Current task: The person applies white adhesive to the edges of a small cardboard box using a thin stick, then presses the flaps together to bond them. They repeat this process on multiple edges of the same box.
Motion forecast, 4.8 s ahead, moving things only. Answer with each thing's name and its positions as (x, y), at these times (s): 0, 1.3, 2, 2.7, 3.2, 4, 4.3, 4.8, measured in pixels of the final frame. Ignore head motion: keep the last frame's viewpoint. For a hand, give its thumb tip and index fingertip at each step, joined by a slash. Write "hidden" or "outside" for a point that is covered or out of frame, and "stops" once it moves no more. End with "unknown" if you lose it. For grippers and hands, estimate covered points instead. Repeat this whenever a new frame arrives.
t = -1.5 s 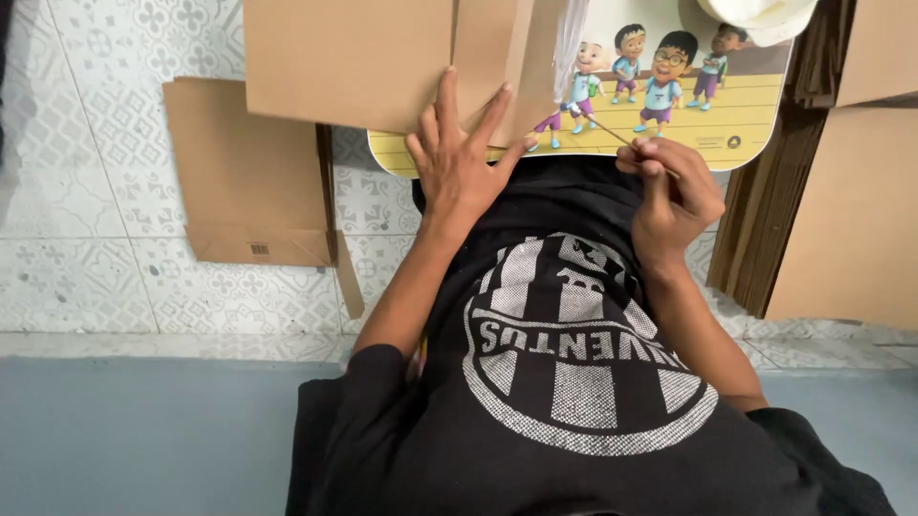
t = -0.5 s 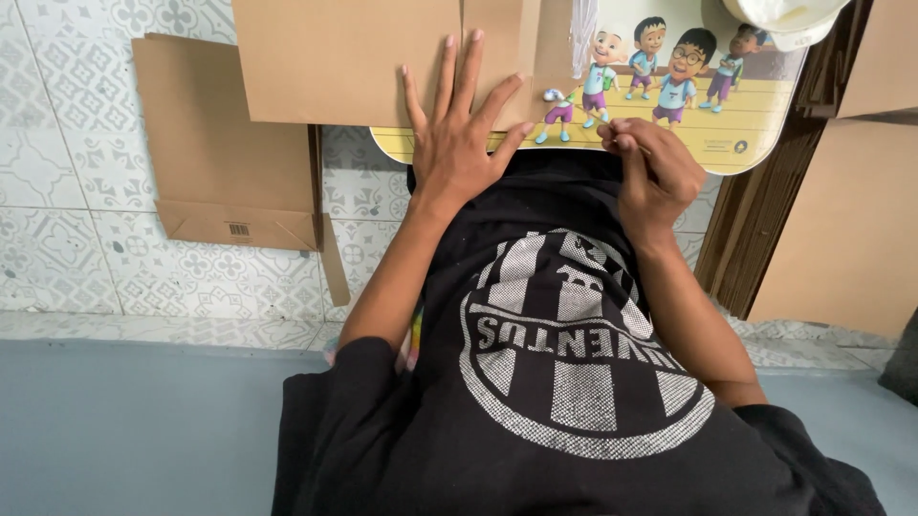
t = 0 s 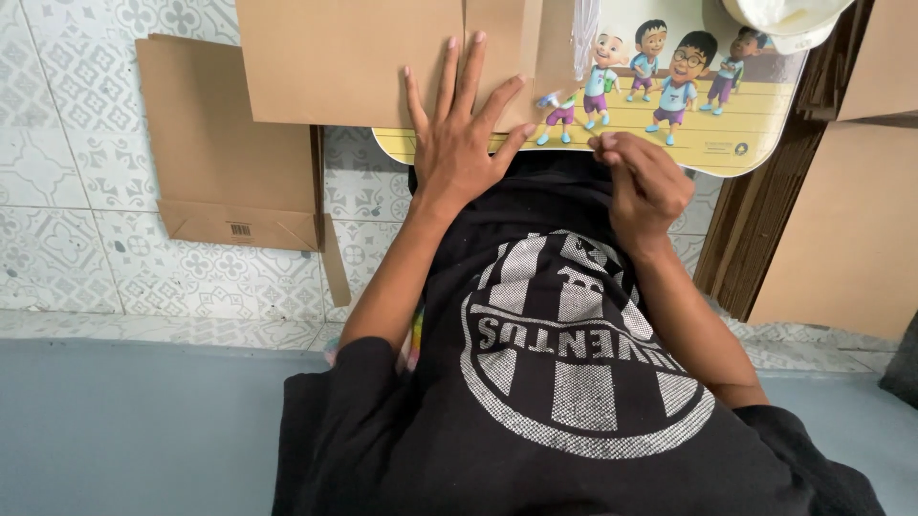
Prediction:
thin glue stick with blue tip: (585, 129) (580, 136) (619, 99) (591, 130) (600, 124) (572, 147) (572, 147) (579, 135)
left hand: (533, 125)/(521, 78) (549, 145)/(519, 79) stops
right hand: (605, 147)/(607, 145) (612, 151)/(608, 146) (653, 117)/(650, 115) (622, 148)/(618, 146) (631, 143)/(627, 139) (601, 164)/(601, 162) (599, 168)/(599, 166) (605, 151)/(604, 147)

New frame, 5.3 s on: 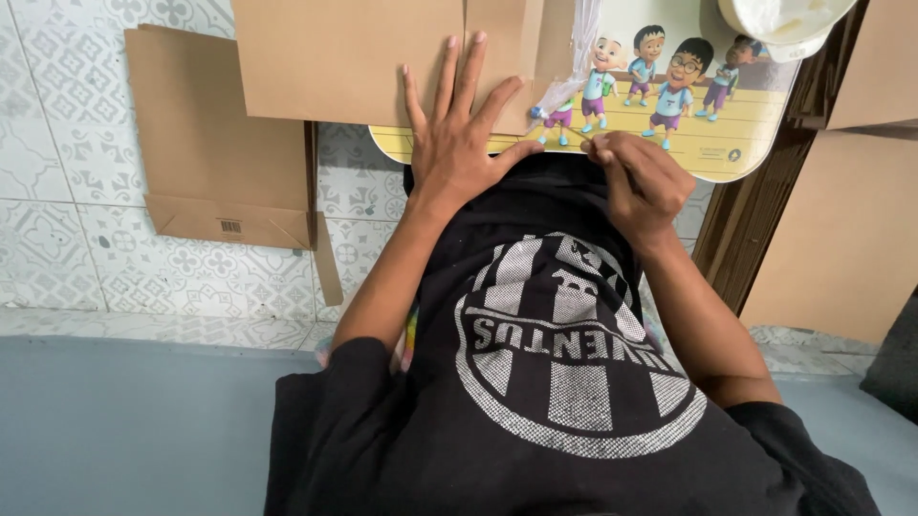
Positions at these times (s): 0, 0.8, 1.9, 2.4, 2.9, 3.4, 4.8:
brown paper bag with barcode: (400, 34) (400, 34) (400, 34) (387, 22) (408, 44) (395, 55) (393, 37)
thin glue stick with blue tip: (577, 133) (574, 111) (679, 73) (777, 36) (611, 110) (604, 130) (584, 153)
left hand: (545, 146)/(518, 79) (544, 147)/(519, 79) (523, 108)/(504, 81) outside (493, 58)/(533, 2) (491, 59)/(524, 5) (486, 30)/outside
right hand: (603, 149)/(602, 147) (595, 130)/(594, 125) (719, 92)/(712, 82) (822, 71)/(817, 60) (650, 113)/(643, 112) (642, 136)/(636, 140) (628, 174)/(626, 172)

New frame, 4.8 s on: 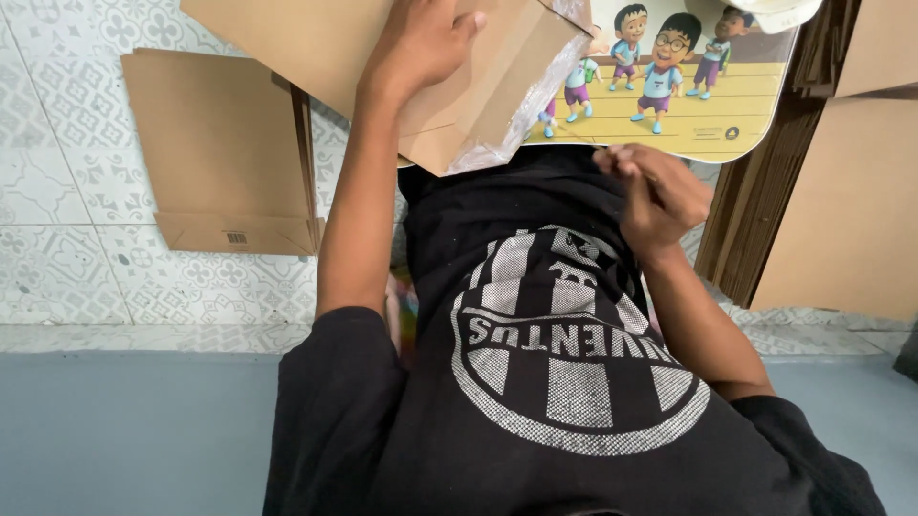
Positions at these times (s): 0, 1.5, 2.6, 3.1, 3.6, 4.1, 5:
brown paper bag with barcode: (380, 36) (400, 25) outside (517, 2) (519, 13) (516, 12) outside
thin glue stick with blue tip: (577, 139) (722, 22) (796, 12) stops
left hand: (472, 20)/outside (476, 21)/outside (414, 169)/(418, 41) (423, 151)/(422, 28) (437, 130)/(421, 31) (441, 105)/(420, 33) (439, 58)/(417, 4)
right hand: (623, 157)/(621, 155) (746, 57)/(745, 45) (597, 152)/(586, 43) (602, 133)/(601, 20) (605, 124)/(611, 16) (623, 75)/outside outside

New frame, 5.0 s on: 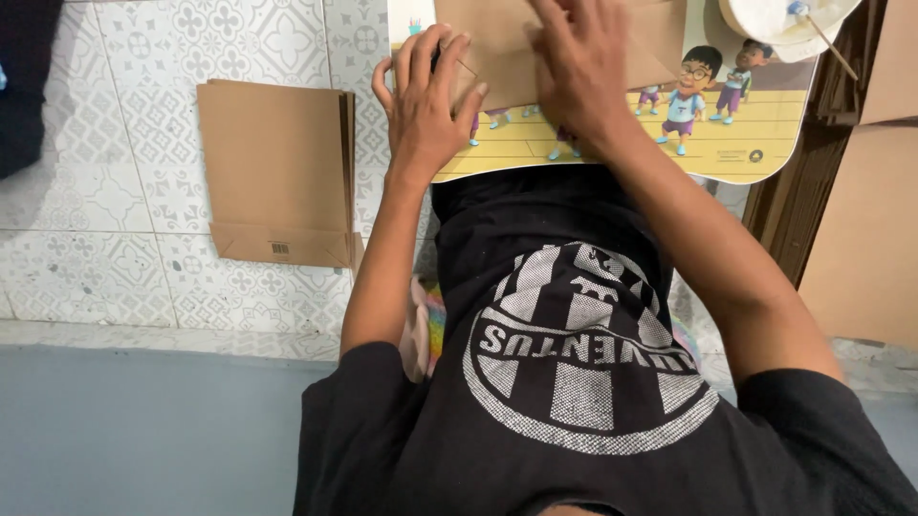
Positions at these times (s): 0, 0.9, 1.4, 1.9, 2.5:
left hand: (482, 87)/(465, 40) (473, 84)/(462, 37) (540, 30)/(541, 10) (517, 7)/(509, 46) outside/(506, 35)

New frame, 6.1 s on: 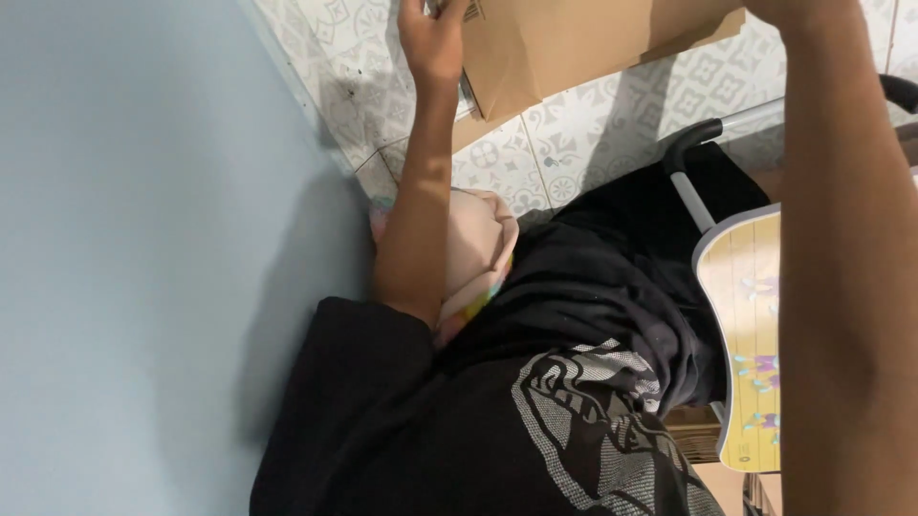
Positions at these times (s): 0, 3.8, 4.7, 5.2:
brown paper bag with barcode: (581, 29) outside stops
right hand: (598, 63)/(618, 38) outside outside outside

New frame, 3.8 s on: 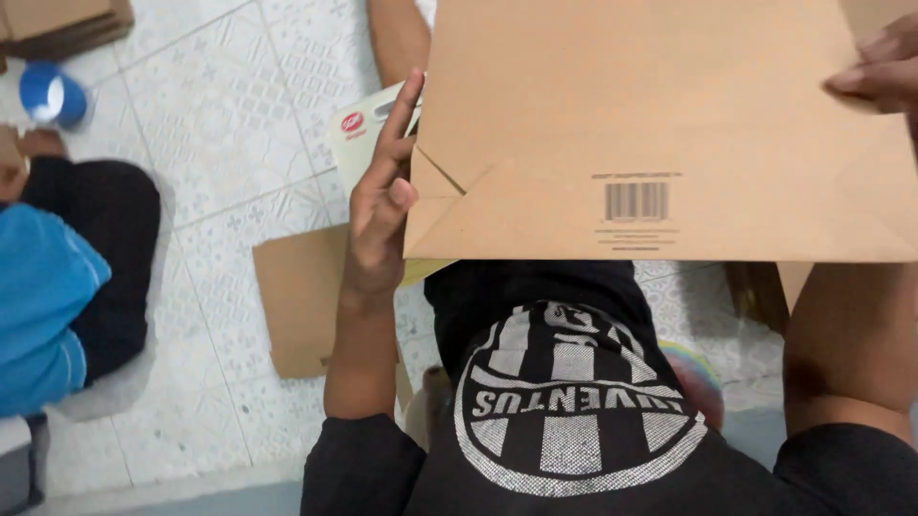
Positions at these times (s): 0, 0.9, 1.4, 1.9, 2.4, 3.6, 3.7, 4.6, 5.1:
thin glue stick with blue tip: hidden (865, 55) (865, 55) (865, 55) (865, 55) (867, 20) (866, 12) (885, 21) (732, 80)
brown paper bag with barcode: (645, 115) (598, 32) (595, 37) (599, 32) (597, 21) (580, 29) stops
left hand: (407, 197)/(452, 153) (490, 97)/(488, 86) (507, 136)/(493, 122) (502, 129)/(506, 64) (544, 129)/(536, 67) (543, 109)/(527, 53) (542, 107)/(523, 52) (535, 101)/(519, 52) (534, 105)/(519, 55)
right hand: (827, 119)/(836, 82) (678, 115)/(682, 107) (667, 135)/(671, 125) (671, 136)/(673, 68) (666, 137)/(682, 81) (873, 47)/(872, 29) (867, 37)/(865, 19) outside (773, 112)/(762, 96)

